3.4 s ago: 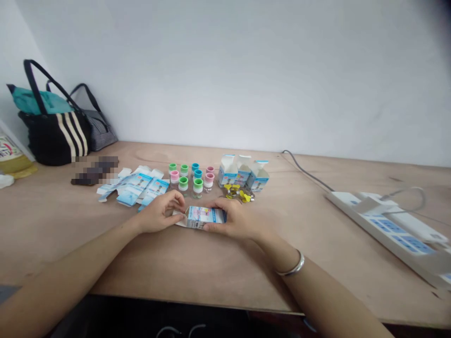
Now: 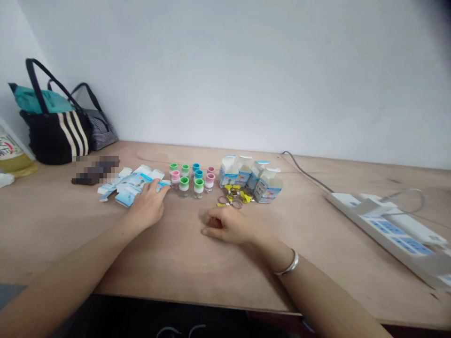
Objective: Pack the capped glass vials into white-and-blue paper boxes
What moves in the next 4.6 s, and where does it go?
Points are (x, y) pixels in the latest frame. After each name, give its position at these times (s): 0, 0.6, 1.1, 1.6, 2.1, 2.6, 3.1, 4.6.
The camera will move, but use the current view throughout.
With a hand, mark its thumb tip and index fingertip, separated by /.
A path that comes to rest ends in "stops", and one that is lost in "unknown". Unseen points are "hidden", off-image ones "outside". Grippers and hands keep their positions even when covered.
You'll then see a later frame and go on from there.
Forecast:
white-and-blue paper box: (158, 186) (165, 160) (204, 219) (207, 211) (206, 212) (206, 213) (205, 216) (278, 201)
left hand: (159, 201)/(168, 187) (148, 176)/(151, 158) (189, 204)/(197, 200) (189, 213)/(193, 203) (190, 205)/(192, 199) (190, 208)/(185, 205) (195, 216)/(193, 200) (164, 200)/(159, 191)
right hand: (205, 231)/(212, 228) (205, 220)/(205, 207) (210, 233)/(200, 196) (206, 229)/(205, 199) (203, 226)/(202, 200) (203, 227)/(202, 201) (201, 230)/(196, 202) (208, 224)/(212, 220)

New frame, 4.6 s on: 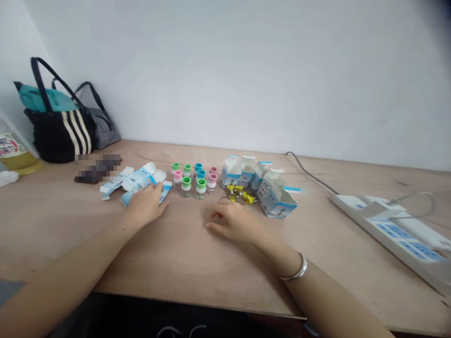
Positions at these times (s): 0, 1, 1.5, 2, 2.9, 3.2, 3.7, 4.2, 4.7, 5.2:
white-and-blue paper box: (161, 192) (208, 212) (207, 225) (210, 221) (210, 220) (210, 221) (209, 221) (213, 208) (203, 172) (160, 177)
white-and-blue paper box: (140, 181) (140, 181) (140, 181) (140, 181) (140, 181) (140, 181) (140, 181) (140, 181) (153, 187) (122, 147)
left hand: (166, 200)/(162, 191) (191, 204)/(194, 200) (196, 215)/(199, 209) (195, 221)/(199, 208) (197, 216)/(196, 206) (198, 215)/(197, 204) (200, 234)/(203, 206) (189, 214)/(187, 203) (159, 193)/(155, 176) (114, 154)/(90, 134)
right hand: (210, 225)/(215, 221) (215, 211)/(236, 175) (211, 247)/(196, 209) (207, 239)/(203, 205) (203, 234)/(201, 206) (204, 235)/(200, 205) (207, 235)/(204, 205) (210, 219)/(212, 198) (200, 178)/(208, 164) (161, 181)/(163, 155)

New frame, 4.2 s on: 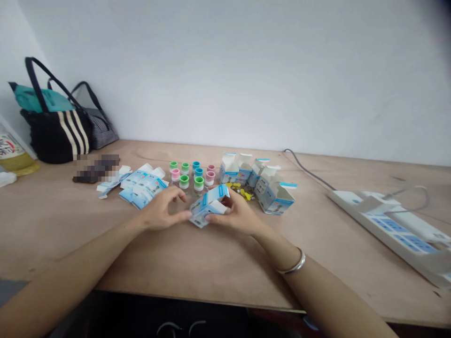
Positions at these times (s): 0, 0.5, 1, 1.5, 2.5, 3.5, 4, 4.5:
white-and-blue paper box: (209, 205) (198, 169) (157, 175) stops
white-and-blue paper box: (147, 189) (151, 186) (118, 146) (192, 212) (205, 219) (205, 213) (205, 213) (154, 195)
left hand: (187, 212)/(185, 201) (157, 191)/(153, 175) (111, 153)/(86, 133) (193, 201)/(197, 191) (191, 220)/(190, 208) (191, 208)/(190, 202) (197, 221)/(198, 202) (150, 210)/(155, 197)
right hand: (207, 216)/(210, 196) (197, 175)/(205, 162) (159, 179)/(161, 154) (224, 181)/(222, 178) (208, 228)/(211, 214) (204, 225)/(208, 210) (203, 225)/(206, 212) (205, 211)/(208, 188)

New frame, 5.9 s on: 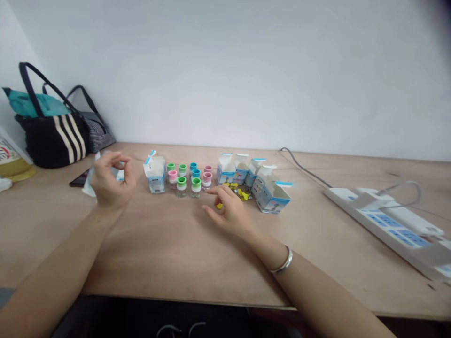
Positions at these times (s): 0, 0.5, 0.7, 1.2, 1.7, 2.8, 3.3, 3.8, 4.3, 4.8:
white-and-blue paper box: (97, 178) (108, 240) (106, 247) (103, 244) (193, 224) (199, 217) (199, 215) (199, 216) (172, 208) (151, 184)
left hand: (124, 162)/(112, 152) (133, 220)/(132, 195) (136, 217)/(132, 202) (147, 204)/(138, 201) (176, 232)/(182, 205) (177, 221)/(181, 213) (180, 205)/(180, 199) (184, 209)/(184, 203) (160, 216)/(169, 201) (153, 202)/(152, 189)
right hand: (208, 206)/(207, 194) (207, 205)/(207, 197) (205, 207)/(204, 202) (122, 253)/(137, 250) (221, 206)/(224, 212) (203, 228)/(211, 217) (202, 228)/(201, 205) (202, 228)/(198, 205) (200, 228)/(198, 197) (203, 227)/(196, 203)

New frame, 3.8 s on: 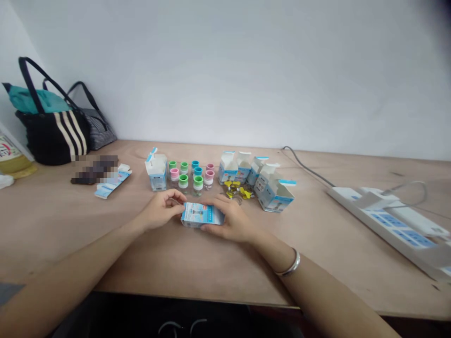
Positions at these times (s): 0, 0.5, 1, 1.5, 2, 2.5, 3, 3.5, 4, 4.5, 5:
white-and-blue paper box: (202, 214) (175, 206) (153, 182) stops
white-and-blue paper box: (113, 181) (113, 181) (113, 181) (119, 177) (201, 195) (192, 220) (195, 218) (201, 217) (202, 217) (203, 217) (203, 222)
left hand: (186, 207)/(186, 201) (162, 214)/(171, 199) (154, 200)/(154, 187) (127, 180)/(121, 173) (175, 199)/(187, 190) (190, 197)/(188, 222) (187, 217)/(196, 203) (187, 205)/(193, 205) (185, 218)/(190, 213) (189, 214)/(192, 200) (191, 210)/(196, 193)
right hand: (204, 226)/(200, 203) (203, 226)/(201, 196) (205, 226)/(198, 201) (203, 228)/(196, 203) (238, 184)/(227, 178) (203, 236)/(193, 198) (203, 223)/(198, 200) (202, 233)/(199, 205) (203, 229)/(202, 208) (204, 230)/(202, 210) (204, 234)/(196, 211)

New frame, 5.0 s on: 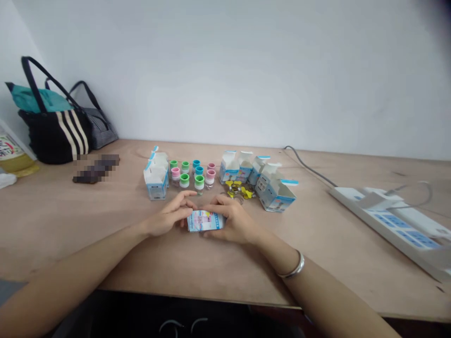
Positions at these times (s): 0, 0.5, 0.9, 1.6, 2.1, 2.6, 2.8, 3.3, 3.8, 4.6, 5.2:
white-and-blue paper box: (205, 221) (208, 225) (203, 203) (200, 203) (198, 206) (199, 206) (200, 206) (197, 208) (195, 208) (198, 209) (197, 205)
pink-capped glass vial: (210, 178) (210, 178) (210, 178) (210, 178) (210, 178) (214, 178) (220, 166) (215, 177) (209, 184) (203, 189) (196, 200)
left hand: (192, 209)/(197, 193) (193, 220)/(201, 198) (195, 217)/(200, 201) (195, 214)/(190, 176) (193, 210)/(191, 186) (194, 212)/(197, 189) (195, 212)/(195, 185) (195, 213)/(200, 196) (195, 216)/(196, 198) (197, 217)/(194, 199) (196, 216)/(198, 203)
right hand: (205, 233)/(197, 210) (208, 236)/(199, 215) (205, 219)/(213, 175) (199, 219)/(205, 199) (222, 184)/(217, 182) (219, 178)/(219, 178) (228, 173)/(232, 172) (228, 182)/(230, 182) (218, 188)/(222, 188) (207, 192)/(209, 187) (219, 189)/(222, 191)

